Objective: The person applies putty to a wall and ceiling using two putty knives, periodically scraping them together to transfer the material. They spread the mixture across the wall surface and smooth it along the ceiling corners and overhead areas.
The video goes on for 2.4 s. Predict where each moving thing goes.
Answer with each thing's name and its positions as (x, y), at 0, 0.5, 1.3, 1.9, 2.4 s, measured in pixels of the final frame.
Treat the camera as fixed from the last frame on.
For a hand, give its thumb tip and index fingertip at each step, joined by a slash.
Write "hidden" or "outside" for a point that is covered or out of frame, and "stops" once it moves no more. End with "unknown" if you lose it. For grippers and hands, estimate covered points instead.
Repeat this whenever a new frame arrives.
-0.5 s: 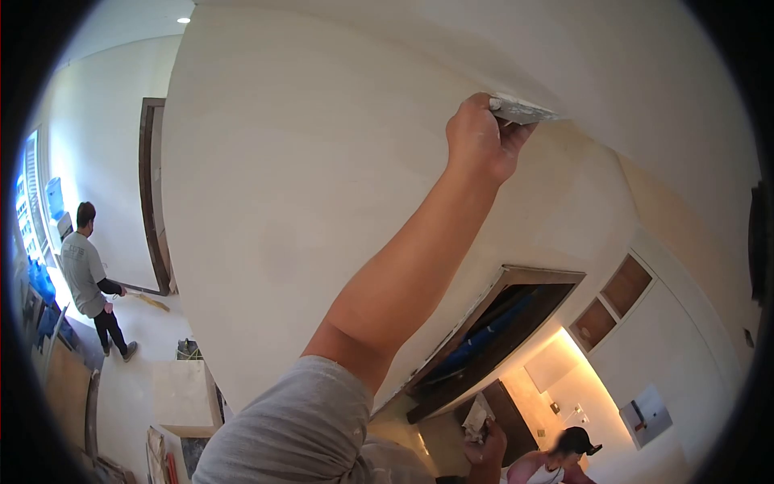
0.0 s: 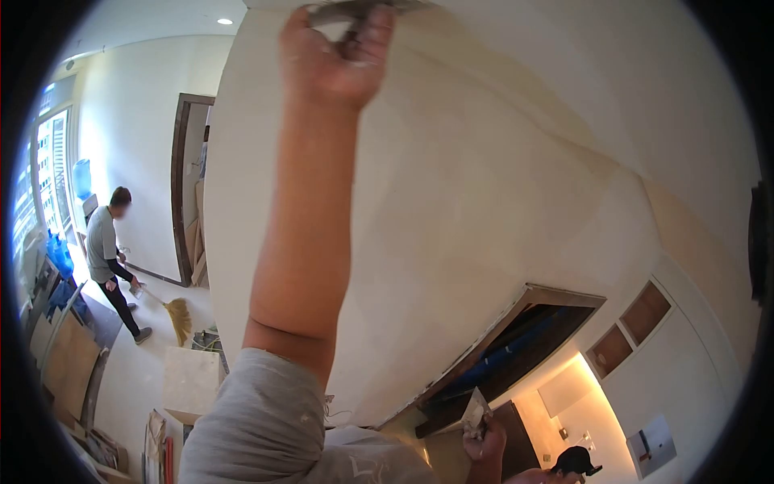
putty-smeared metal putty knife: (360, 11) (264, 37) (501, 79) (346, 51) (337, 69)
left hand: (310, 14)/(358, 15) (273, 57)/(275, 53) (500, 103)/(485, 64) (331, 64)/(345, 49) (326, 83)/(334, 64)

